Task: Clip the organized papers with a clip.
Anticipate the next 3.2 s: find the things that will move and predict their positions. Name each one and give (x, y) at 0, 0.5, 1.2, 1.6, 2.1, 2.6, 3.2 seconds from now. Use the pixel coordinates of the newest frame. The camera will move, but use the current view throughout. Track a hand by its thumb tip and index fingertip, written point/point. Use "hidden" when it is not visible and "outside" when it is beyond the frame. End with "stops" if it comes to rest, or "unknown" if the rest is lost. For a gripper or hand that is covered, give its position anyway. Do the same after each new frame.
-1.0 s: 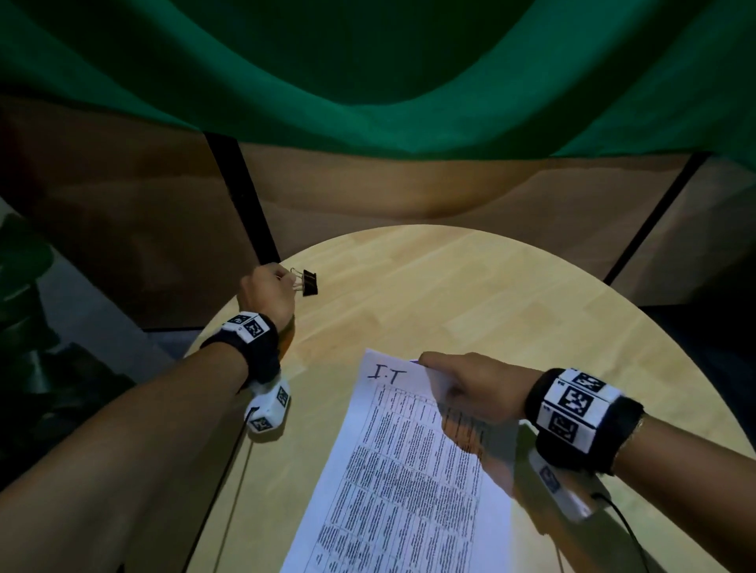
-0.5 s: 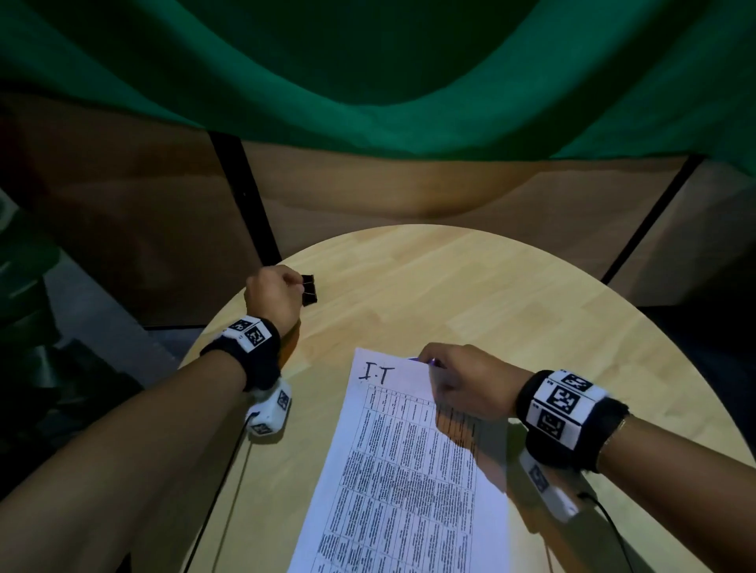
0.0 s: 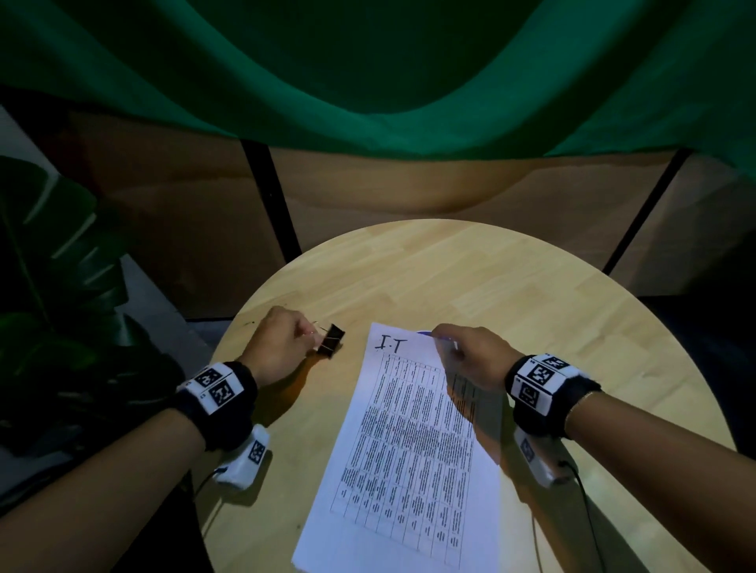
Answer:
black binder clip: (332, 340) (382, 373) (396, 353) (398, 357) (411, 329) (412, 320) (407, 314)
stack of printed papers: (408, 439) (404, 459) (382, 468) (380, 467) (396, 440) (418, 420) (413, 403)
left hand: (319, 335)/(315, 341) (374, 381)/(375, 342) (399, 339)/(403, 324) (399, 352)/(406, 323) (353, 380)/(363, 371) (371, 377)/(373, 366) (377, 374)/(356, 366)
right hand: (451, 350)/(433, 342) (454, 363)/(438, 361) (418, 370)/(418, 364) (420, 364)/(421, 359) (435, 341)/(437, 329) (481, 399)/(476, 371) (459, 379)/(468, 373)

